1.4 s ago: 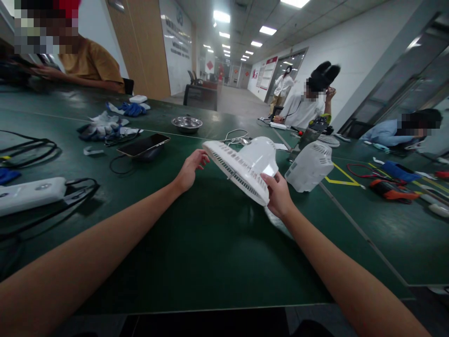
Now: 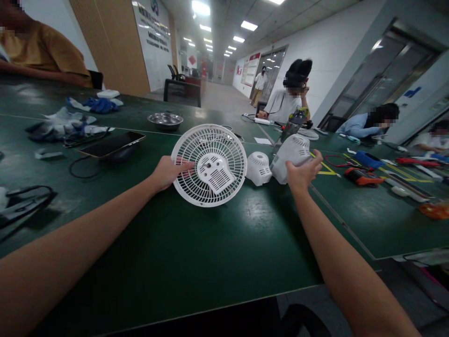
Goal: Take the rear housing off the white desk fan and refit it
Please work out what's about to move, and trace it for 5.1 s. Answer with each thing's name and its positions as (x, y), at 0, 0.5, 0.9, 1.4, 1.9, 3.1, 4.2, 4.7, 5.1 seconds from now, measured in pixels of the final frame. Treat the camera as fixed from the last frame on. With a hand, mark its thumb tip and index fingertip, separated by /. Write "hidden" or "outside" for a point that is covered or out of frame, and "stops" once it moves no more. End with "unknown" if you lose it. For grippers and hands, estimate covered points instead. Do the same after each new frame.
white fan grille with motor: (209, 166) (209, 165) (210, 165) (209, 164) (209, 164) (211, 165) (215, 165) (202, 188) (203, 189)
white vented rear housing: hidden hidden hidden hidden hidden (249, 164) hidden (239, 162) (239, 162)
stack of white fan housings: (291, 157) (298, 144) (269, 148) (295, 152) (295, 154) (292, 159) stops
left hand: (194, 165)/(192, 164) (194, 165)/(192, 165) (194, 165)/(192, 164) (193, 165)/(191, 164) (193, 165)/(192, 163) (194, 165)/(192, 164) (174, 144)/(193, 159) (184, 154)/(194, 159) (188, 161)/(194, 159)
right hand: (288, 162)/(313, 151) (286, 156)/(306, 153) (258, 161)/(277, 153) (291, 161)/(309, 156) (297, 153)/(314, 149) (244, 173)/(254, 167) (239, 171)/(237, 172) (221, 189)/(230, 181) (246, 168)/(253, 156)

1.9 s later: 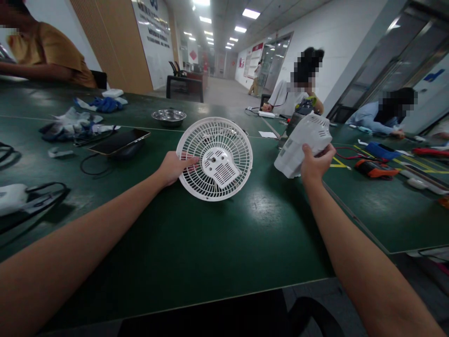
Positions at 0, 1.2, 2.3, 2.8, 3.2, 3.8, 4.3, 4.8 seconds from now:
white fan grille with motor: (214, 159) (216, 159) (220, 159) (208, 183) stops
white vented rear housing: hidden (254, 158) hidden (245, 155) (245, 155) (248, 153) (248, 151) (243, 150)
left hand: (198, 160)/(196, 158) (199, 160)/(197, 159) (178, 138)/(197, 154) (189, 149)/(199, 154) (193, 156)/(199, 154) stops
right hand: (305, 145)/(324, 140) (249, 168)/(260, 161) (245, 164)/(243, 165) (227, 183)/(236, 175) (251, 162)/(259, 150) (248, 161)/(261, 148) (260, 150)/(257, 150) (258, 151)/(247, 153)

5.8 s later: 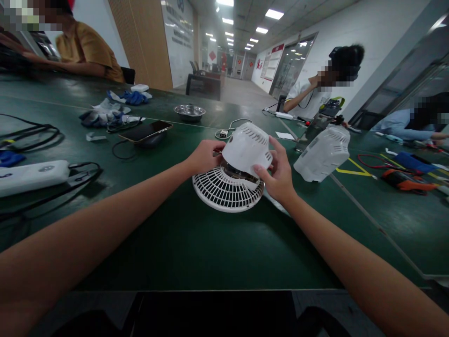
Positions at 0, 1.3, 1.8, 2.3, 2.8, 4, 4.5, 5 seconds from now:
white fan grille with motor: (228, 183) (228, 189) (227, 190) (227, 191) (226, 189) (236, 179) (236, 173) (234, 164)
white vented rear housing: (248, 150) (247, 161) (247, 162) (247, 162) (246, 161) (244, 163) (246, 158) (246, 155)
left hand: (227, 157)/(231, 154) (234, 178)/(239, 155) (234, 178)/(240, 155) (235, 181)/(242, 156) (233, 182)/(243, 155) (230, 192)/(243, 142) (236, 194)/(246, 144) (233, 196)/(241, 146)
right hand: (253, 167)/(267, 138) (252, 179)/(260, 142) (253, 179)/(258, 142) (247, 184)/(256, 141) (246, 185)/(258, 139) (251, 189)/(252, 148) (253, 187)/(256, 148) (256, 182)/(260, 148)

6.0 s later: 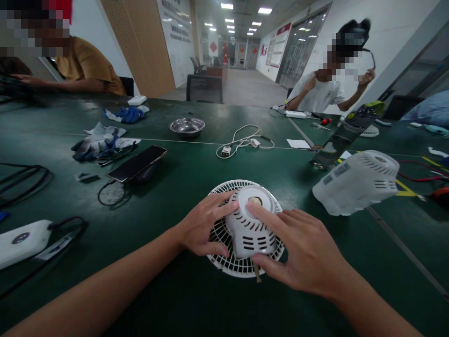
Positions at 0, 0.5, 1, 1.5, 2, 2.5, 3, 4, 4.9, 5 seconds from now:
white fan grille with motor: (243, 228) (242, 225) (244, 217) (253, 212) (250, 203) (242, 205) (230, 193) stops
white vented rear housing: (253, 222) (259, 215) (267, 209) (290, 195) (271, 203) (314, 190) (312, 206) (312, 206) hidden hidden
stack of white fan housings: (356, 183) (356, 183) (356, 183) (356, 183) (356, 183) (356, 183) (356, 183) (332, 174) (378, 181) (380, 183)
left hand: (228, 257)/(236, 205) (217, 196)/(219, 174) (214, 187)/(215, 184) (211, 197)/(211, 183) (222, 195)/(223, 187) (221, 196)/(219, 195) (213, 189)/(212, 187) stops
right hand: (254, 253)/(249, 204) (259, 242)/(264, 195) (260, 236)/(284, 188) (285, 218)/(324, 179) (283, 207)/(258, 209) (304, 200)/(322, 176) (355, 194)/(408, 174) (316, 194)/(350, 179) (364, 189)/(402, 183) (373, 187)/(410, 182)

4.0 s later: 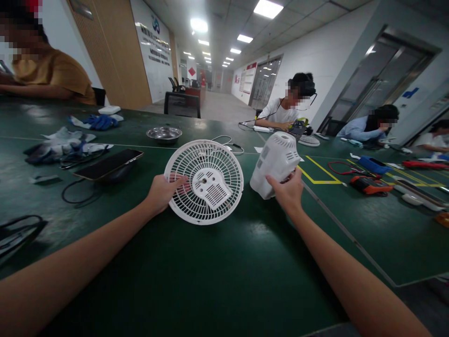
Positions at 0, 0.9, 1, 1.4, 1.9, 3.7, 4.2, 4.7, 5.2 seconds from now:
white fan grille with motor: (204, 182) (205, 181) (205, 181) (205, 181) (206, 181) (213, 192) (203, 201) stops
white rear housing with QR sticker: hidden hidden hidden (320, 154) hidden hidden (238, 170) (245, 169) (223, 175)
stack of white fan housings: (278, 162) (306, 165) (306, 165) (302, 173) (295, 173) stops
right hand: (269, 177)/(290, 165) (300, 173)/(321, 167) (304, 170)/(324, 165) (309, 169)/(330, 161) unknown

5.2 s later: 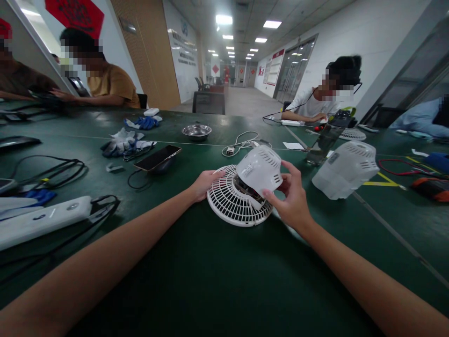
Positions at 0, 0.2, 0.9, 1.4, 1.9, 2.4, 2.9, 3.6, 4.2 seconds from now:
white fan grille with motor: (239, 195) (240, 195) (239, 213) (238, 215) (237, 215) (237, 214) (243, 207) (245, 207) (248, 205)
white rear housing with QR sticker: (260, 170) (255, 173) (253, 186) (255, 187) (254, 186) (254, 188) (253, 186) (252, 187) (256, 189)
left hand: (225, 173)/(227, 172) (226, 175)/(226, 164) (242, 202)/(244, 180) (242, 203)/(244, 183) (243, 204)/(244, 184) (241, 206)/(245, 182) (241, 212)/(251, 160) (241, 216)/(249, 166) (235, 194)/(235, 171)
right hand: (263, 191)/(281, 161) (260, 193)/(272, 163) (262, 206)/(266, 169) (265, 204)/(266, 166) (260, 205)/(266, 164) (256, 206)/(265, 165) (259, 212)/(262, 172) (263, 213)/(258, 175) (272, 218)/(273, 187)

